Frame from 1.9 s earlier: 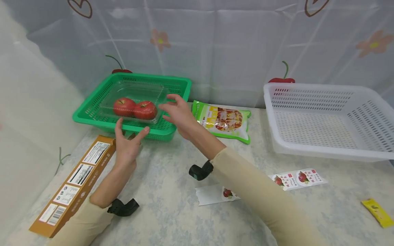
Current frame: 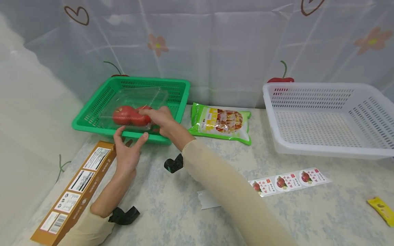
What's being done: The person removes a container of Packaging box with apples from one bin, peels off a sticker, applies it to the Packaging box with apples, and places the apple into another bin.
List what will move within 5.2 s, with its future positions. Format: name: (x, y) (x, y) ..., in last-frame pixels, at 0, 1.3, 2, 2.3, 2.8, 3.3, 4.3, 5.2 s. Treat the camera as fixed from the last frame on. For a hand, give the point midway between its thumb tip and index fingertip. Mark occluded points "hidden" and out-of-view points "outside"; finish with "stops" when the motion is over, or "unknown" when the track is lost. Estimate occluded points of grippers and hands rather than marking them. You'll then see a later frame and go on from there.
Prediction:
clear plastic box with two apples: (134, 109) (127, 100) (165, 108) (198, 121) (227, 142) (223, 149) stops
right hand: (146, 112) (148, 103) (201, 115) (233, 127) (263, 152) (259, 156) (258, 158) (270, 157)

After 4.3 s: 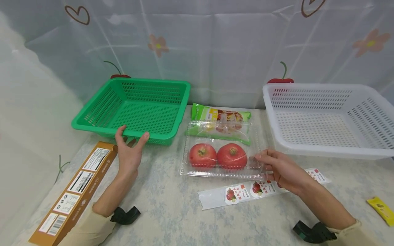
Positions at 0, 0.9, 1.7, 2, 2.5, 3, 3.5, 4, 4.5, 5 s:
left hand: (137, 128) (133, 129) (184, 161) (206, 186) (214, 196) (212, 201) stops
right hand: (257, 158) (270, 156) (251, 194) (237, 196) (227, 197) (228, 201) (229, 199) (236, 201) (237, 202) (240, 203)

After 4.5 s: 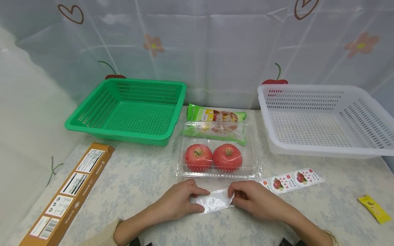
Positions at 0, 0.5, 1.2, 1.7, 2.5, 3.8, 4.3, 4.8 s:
fruit label sticker: (232, 198) (234, 197) (242, 194) (256, 187) (232, 154) (217, 147) stops
left hand: (208, 202) (208, 203) (209, 203) (209, 203) (202, 174) (189, 155) stops
right hand: (232, 202) (235, 203) (245, 196) (260, 183) (233, 153) (217, 145) (214, 149) (216, 146)

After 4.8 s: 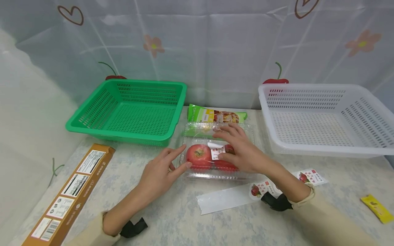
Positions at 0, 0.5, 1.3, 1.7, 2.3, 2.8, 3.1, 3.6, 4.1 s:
right hand: (217, 146) (223, 154) (217, 145) (222, 148) (224, 151) (220, 148) stops

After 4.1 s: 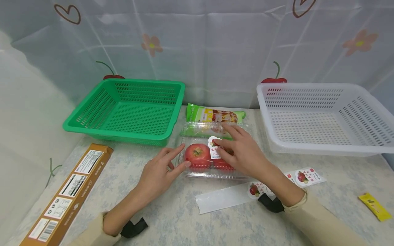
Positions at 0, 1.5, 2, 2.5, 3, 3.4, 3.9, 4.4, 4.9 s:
right hand: (218, 146) (215, 147) (213, 147) (218, 146) (222, 155) (252, 146) (327, 145) (341, 136) (339, 136)

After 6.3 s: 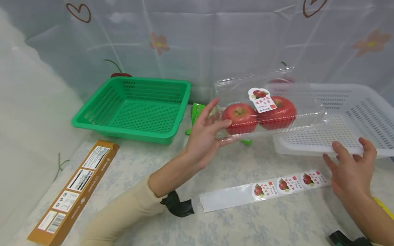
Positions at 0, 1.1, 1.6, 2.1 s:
clear plastic box with two apples: (265, 107) (323, 121) (322, 118) hidden
fruit label sticker: (262, 100) (327, 112) (325, 111) hidden
left hand: (226, 109) (308, 108) (306, 109) unknown

